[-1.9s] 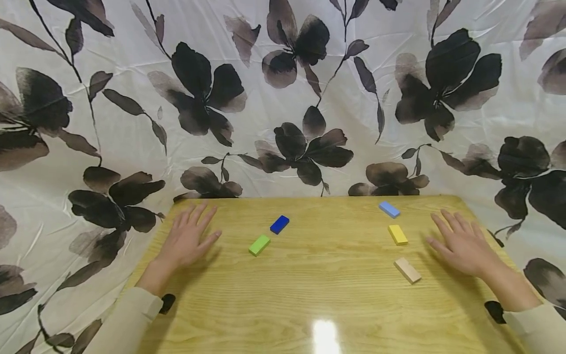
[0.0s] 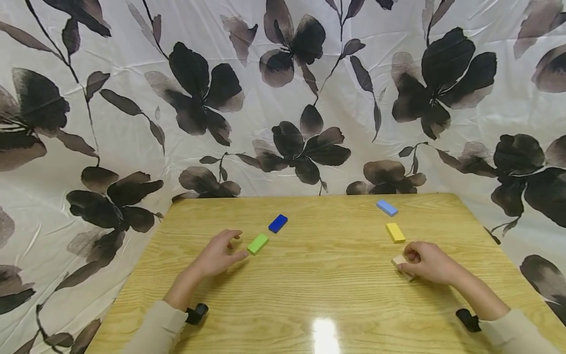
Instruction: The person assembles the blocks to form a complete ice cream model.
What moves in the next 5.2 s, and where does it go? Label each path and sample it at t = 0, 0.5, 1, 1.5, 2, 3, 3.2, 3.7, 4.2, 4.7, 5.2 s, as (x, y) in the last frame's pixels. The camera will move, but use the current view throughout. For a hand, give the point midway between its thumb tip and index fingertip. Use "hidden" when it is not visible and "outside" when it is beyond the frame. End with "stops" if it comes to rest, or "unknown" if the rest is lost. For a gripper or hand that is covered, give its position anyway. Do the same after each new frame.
natural wood block: (403, 266) (403, 266) (403, 266) (402, 267) (402, 267) (401, 266) (401, 266) (400, 265) (402, 263) (400, 260) (398, 256)
left hand: (238, 241) (243, 243) (246, 246) (248, 247) stops

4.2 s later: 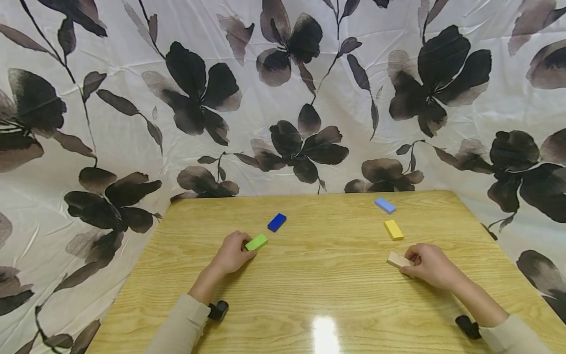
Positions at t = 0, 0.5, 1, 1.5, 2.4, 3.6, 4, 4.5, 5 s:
green block: (256, 242) (257, 243) (260, 242) (266, 241) (283, 237) (304, 241) (313, 242) (321, 244) (324, 245)
natural wood block: (400, 261) (398, 257) (396, 253) (389, 253) (367, 253) (348, 255) (344, 256) (340, 258) (335, 259)
left hand: (247, 247) (246, 245) (250, 245) (256, 244) (273, 239) (294, 243) (302, 244) (309, 246) (313, 248)
right hand: (392, 264) (389, 260) (387, 255) (380, 256) (358, 255) (341, 258) (337, 260) (333, 262) (330, 264)

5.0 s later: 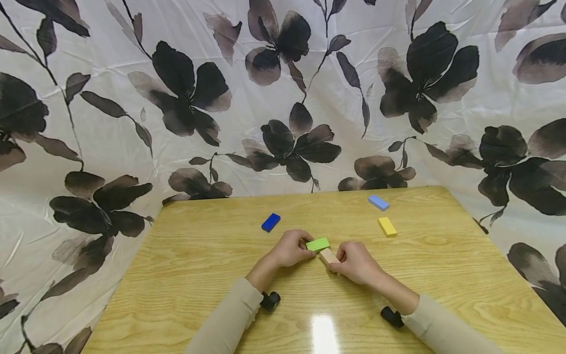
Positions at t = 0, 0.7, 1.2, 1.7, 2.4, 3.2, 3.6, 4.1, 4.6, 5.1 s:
left hand: (307, 248) (308, 249) (307, 248) (308, 248) (308, 248) (308, 248) (308, 247) (302, 244) (282, 237) (261, 221)
right hand: (324, 262) (321, 267) (318, 267) (321, 270) (321, 270) (322, 271) (322, 270) (327, 267) (346, 254) (366, 233)

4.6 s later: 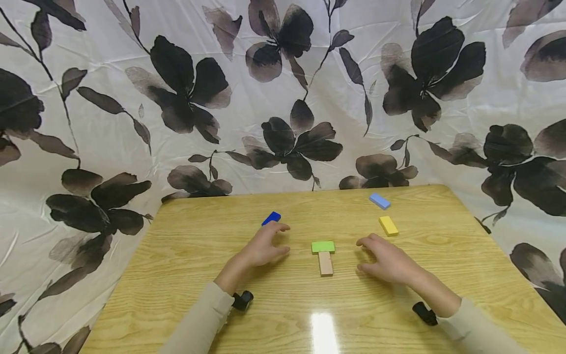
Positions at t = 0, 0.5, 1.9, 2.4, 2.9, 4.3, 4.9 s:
yellow block: (388, 225) (388, 225) (388, 225) (388, 226) (387, 226) (385, 227) (377, 227)
left hand: (282, 236) (262, 220) stops
right hand: (347, 253) (368, 232) (384, 227) (382, 231) (383, 231) (380, 231) (372, 231)

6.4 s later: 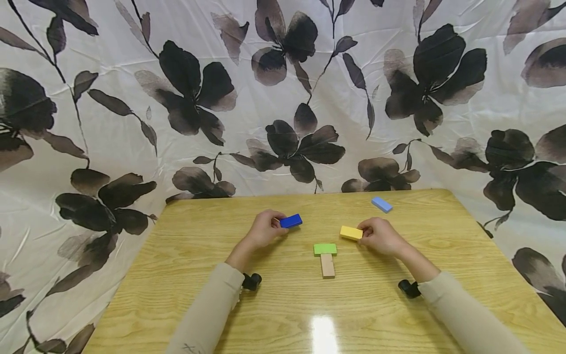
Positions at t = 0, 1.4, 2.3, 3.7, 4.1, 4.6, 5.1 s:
dark blue block: (291, 221) (302, 224) (311, 224) (318, 229) (320, 230) stops
yellow block: (351, 233) (336, 237) (329, 238) (325, 239) stops
left hand: (279, 224) (290, 226) (298, 226) (305, 230) stops
right hand: (348, 235) (332, 237) (327, 237) stops

